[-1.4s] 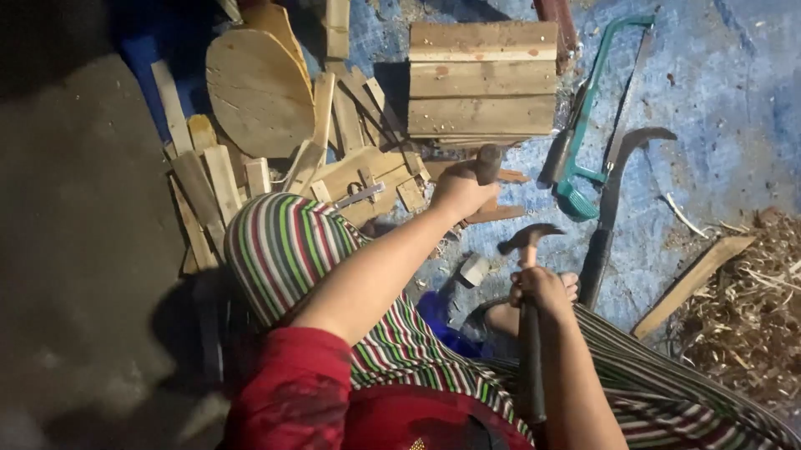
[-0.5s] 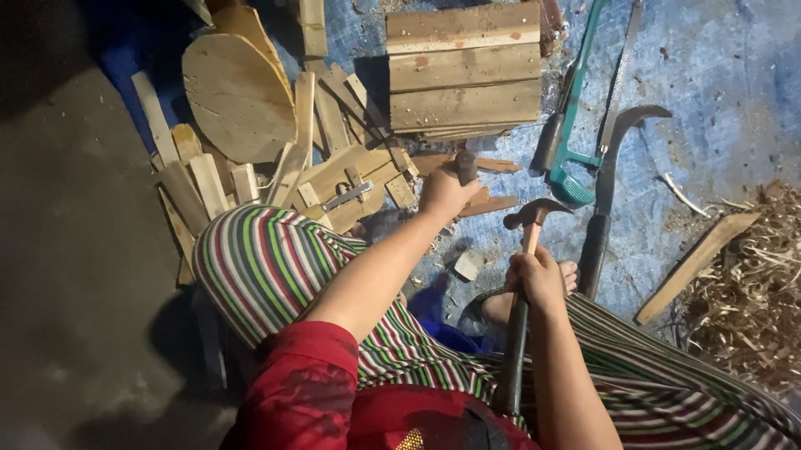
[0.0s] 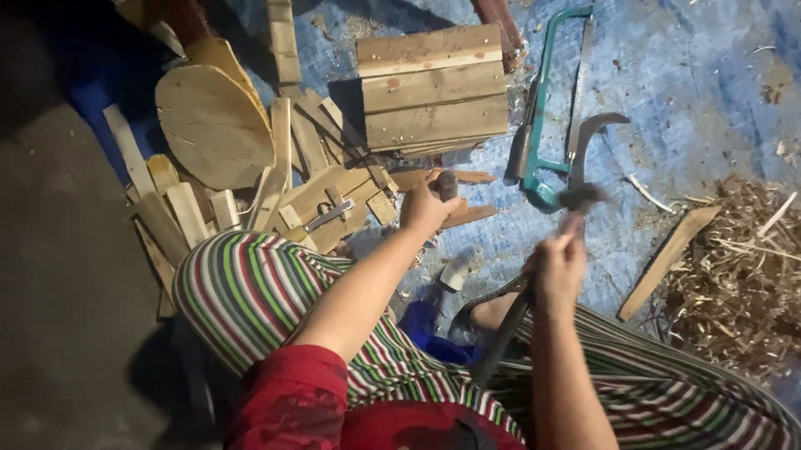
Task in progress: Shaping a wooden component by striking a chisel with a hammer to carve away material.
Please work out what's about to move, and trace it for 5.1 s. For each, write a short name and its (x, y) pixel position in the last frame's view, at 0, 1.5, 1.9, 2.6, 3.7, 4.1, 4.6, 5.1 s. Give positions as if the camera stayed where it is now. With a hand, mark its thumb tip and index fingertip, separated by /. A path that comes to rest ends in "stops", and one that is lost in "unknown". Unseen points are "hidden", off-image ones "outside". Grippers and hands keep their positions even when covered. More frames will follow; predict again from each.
claw hammer with black grip: (551, 260) (533, 266) (524, 256) (500, 259) (489, 268) stops
wooden-handled chisel: (443, 188) (450, 186) (460, 193) (464, 194) (450, 192) (437, 181) (452, 197) (454, 199)
left hand: (461, 200)/(447, 184) (470, 195)/(448, 183) (476, 198)/(458, 189) (477, 202)/(461, 193) (470, 204)/(451, 195) (459, 191)/(442, 190) (466, 207)/(452, 199) (468, 209)/(454, 201)
right hand: (564, 236)/(549, 236) (531, 242)/(526, 248) (511, 275)/(496, 290) (482, 257)/(499, 218) (485, 230)/(485, 223) (486, 228)/(484, 227) stops

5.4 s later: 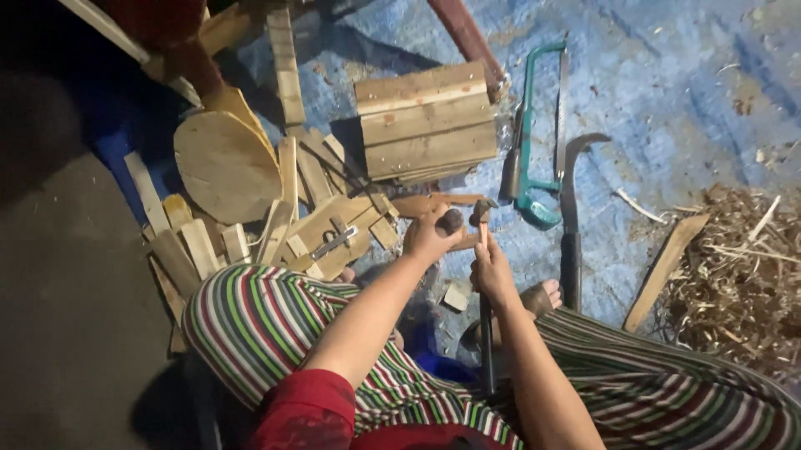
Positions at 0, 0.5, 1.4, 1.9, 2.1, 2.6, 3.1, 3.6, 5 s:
claw hammer with black grip: (484, 275) (486, 283) (512, 293) (504, 286) (503, 289) (483, 286) (490, 283) stops
wooden-handled chisel: (449, 222) (449, 219) (460, 221) (447, 212) (440, 205) (419, 201) (431, 205) (436, 210) (438, 209)
left hand: (462, 234)/(447, 221) (462, 230)/(457, 218) (474, 234)/(458, 216) (442, 231)/(436, 219) (453, 216)/(438, 209) (435, 214)/(425, 210) (445, 220)/(434, 218) (448, 224)/(438, 217) (453, 222)/(437, 215)
right hand: (479, 243)/(483, 233) (468, 268)/(479, 230) (492, 323)/(496, 290) (491, 264)/(495, 237) (492, 255)/(495, 245) (475, 249)/(471, 252) (483, 247)/(478, 250) stops

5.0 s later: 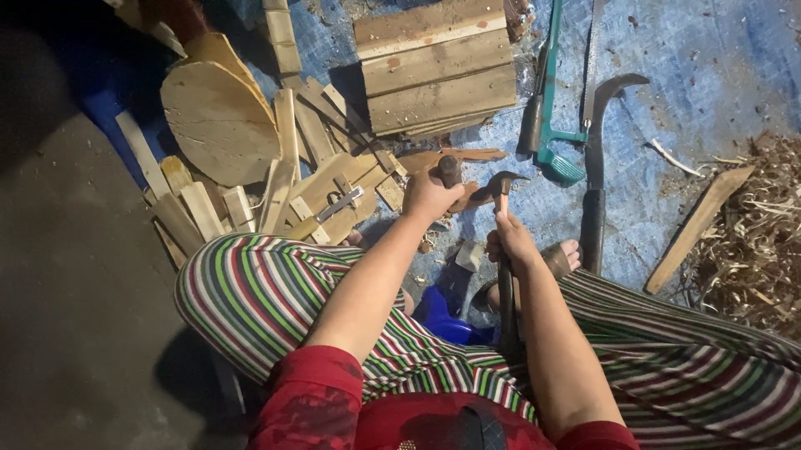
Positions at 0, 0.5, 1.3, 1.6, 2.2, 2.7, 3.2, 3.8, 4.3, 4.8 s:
claw hammer with black grip: (504, 250) (504, 250) (527, 263) (575, 288) (559, 301) (536, 270) (515, 265) (490, 275) (477, 278) (477, 278)
wooden-handled chisel: (448, 172) (467, 186) (477, 179) (479, 185) (475, 186) (471, 183) (460, 170) (465, 168) (343, 141) (347, 159)
short reddish-brown notched wood piece: (473, 198) (473, 198) (473, 198) (473, 198) (473, 198) (473, 198) (473, 198) (473, 198) (453, 178) (438, 180)
left hand: (463, 187)/(447, 179) (482, 198)/(467, 171) (481, 177)/(484, 175) (491, 196)/(480, 179) (487, 202)/(476, 185) (471, 195)/(469, 177) (475, 184)/(465, 168) (474, 183)/(469, 163) (371, 166)/(358, 137) (365, 170)/(352, 140)
right hand: (500, 212)/(493, 212) (498, 213)/(492, 217) (505, 236)/(511, 206) (544, 277)/(563, 241) (515, 300)/(511, 250) (523, 234)/(513, 222) (505, 227)/(503, 235) (475, 258)/(490, 251) (495, 190)/(501, 174) (501, 178)/(523, 185)

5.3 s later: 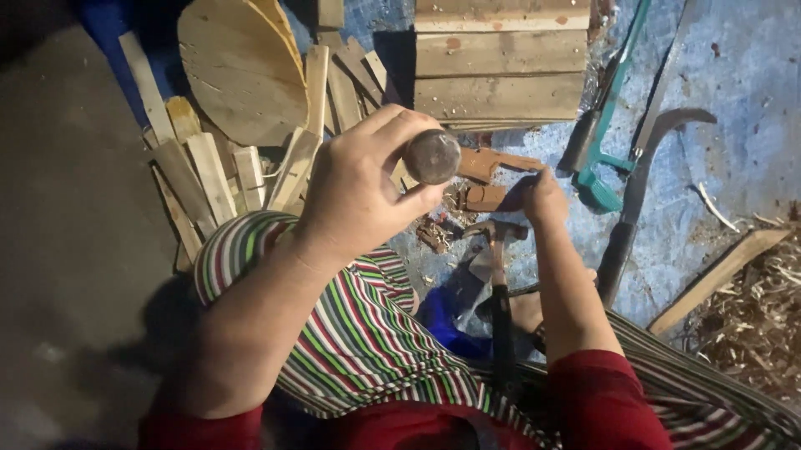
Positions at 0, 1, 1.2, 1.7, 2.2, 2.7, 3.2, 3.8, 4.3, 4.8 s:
wooden-handled chisel: (429, 157) (444, 161) (449, 172) (467, 171) (458, 174) (467, 167) (479, 171) (486, 175) (486, 176) (477, 173)
small pale square block: (482, 266) (482, 266) (482, 266) (482, 266) (482, 266) (482, 266) (482, 266) (490, 284) (428, 272) (428, 272)
left hand: (435, 177)/(437, 137) (449, 175)/(438, 138) (455, 180)/(441, 146) (468, 182)/(463, 148) (460, 185)/(454, 148) (469, 173)/(461, 142) (474, 185)/(473, 149) (479, 188)/(476, 154) (477, 188)/(477, 153) (471, 185)/(471, 155)
right hand: (528, 185)/(539, 181) (484, 205)/(483, 181) (624, 273)/(615, 249) (437, 250)/(420, 234) (445, 248)/(432, 229) (600, 260)/(606, 254) (545, 252)/(546, 258) (514, 270)/(518, 263) (462, 277)/(461, 251) (510, 281)/(507, 273)

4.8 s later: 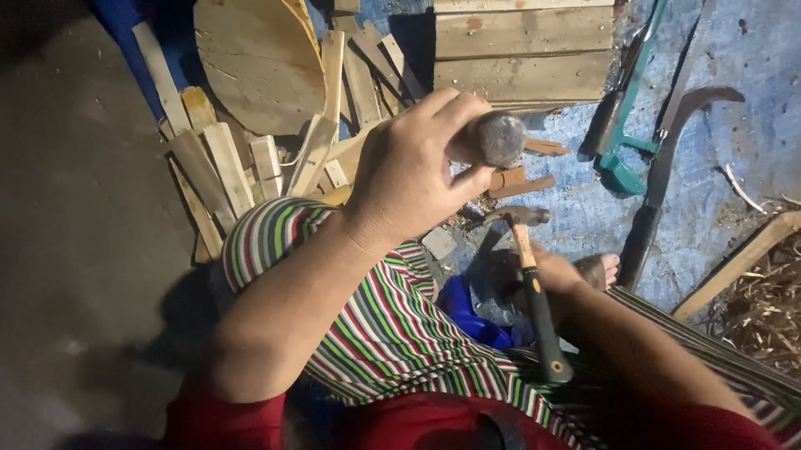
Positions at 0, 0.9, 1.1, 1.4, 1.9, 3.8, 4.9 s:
claw hammer with black grip: (532, 283) (532, 283) (532, 283) (532, 283) (532, 283) (532, 283) (561, 272)
wooden-handled chisel: (489, 140) (471, 139) (481, 144) (491, 141) (496, 141) (517, 132) (496, 153)
short reddish-brown notched wood piece: (518, 184) (513, 189) (505, 185) (502, 185) hidden (513, 193) (513, 193)
left hand: (483, 155)/(484, 120) (467, 160)/(470, 122) (471, 161)/(476, 123) (476, 158)/(482, 117) (480, 160)/(486, 115) (510, 155)/(508, 121) (504, 172)/(500, 151)
right hand: (518, 266)/(515, 259) (526, 193)/(528, 179) (509, 193)/(527, 176) (502, 192)/(522, 176) (443, 226)/(444, 173) unknown

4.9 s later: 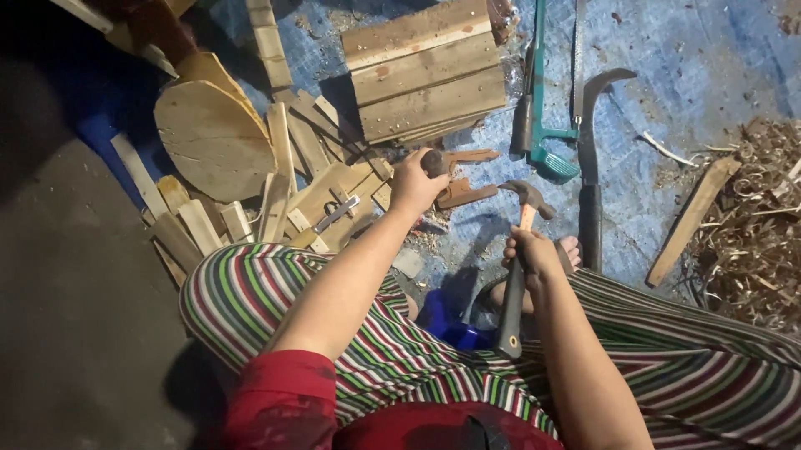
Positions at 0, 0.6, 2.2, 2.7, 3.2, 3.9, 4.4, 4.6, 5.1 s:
claw hammer with black grip: (519, 256) (514, 255) (566, 262) (521, 246) (500, 240) (503, 253) (501, 253) (504, 251) (507, 294)
wooden-handled chisel: (433, 165) (435, 169) (449, 179) (447, 183) (448, 180) (415, 166) (402, 175) (427, 152) (418, 122)
left hand: (444, 179)/(437, 162) (449, 182)/(435, 168) (462, 192)/(452, 173) (463, 193)/(451, 176) (463, 188)/(456, 167) (428, 178)/(423, 165) (400, 176)/(388, 163) (432, 166)/(425, 150) (425, 132)/(414, 114)
right hand: (513, 229)/(515, 231) (504, 225)/(507, 225) (539, 266)/(524, 245) (498, 256)/(506, 232) (485, 224)/(480, 235) (493, 212)/(488, 235) (491, 213)/(487, 233) (495, 209)/(488, 230) (495, 268)/(502, 274)

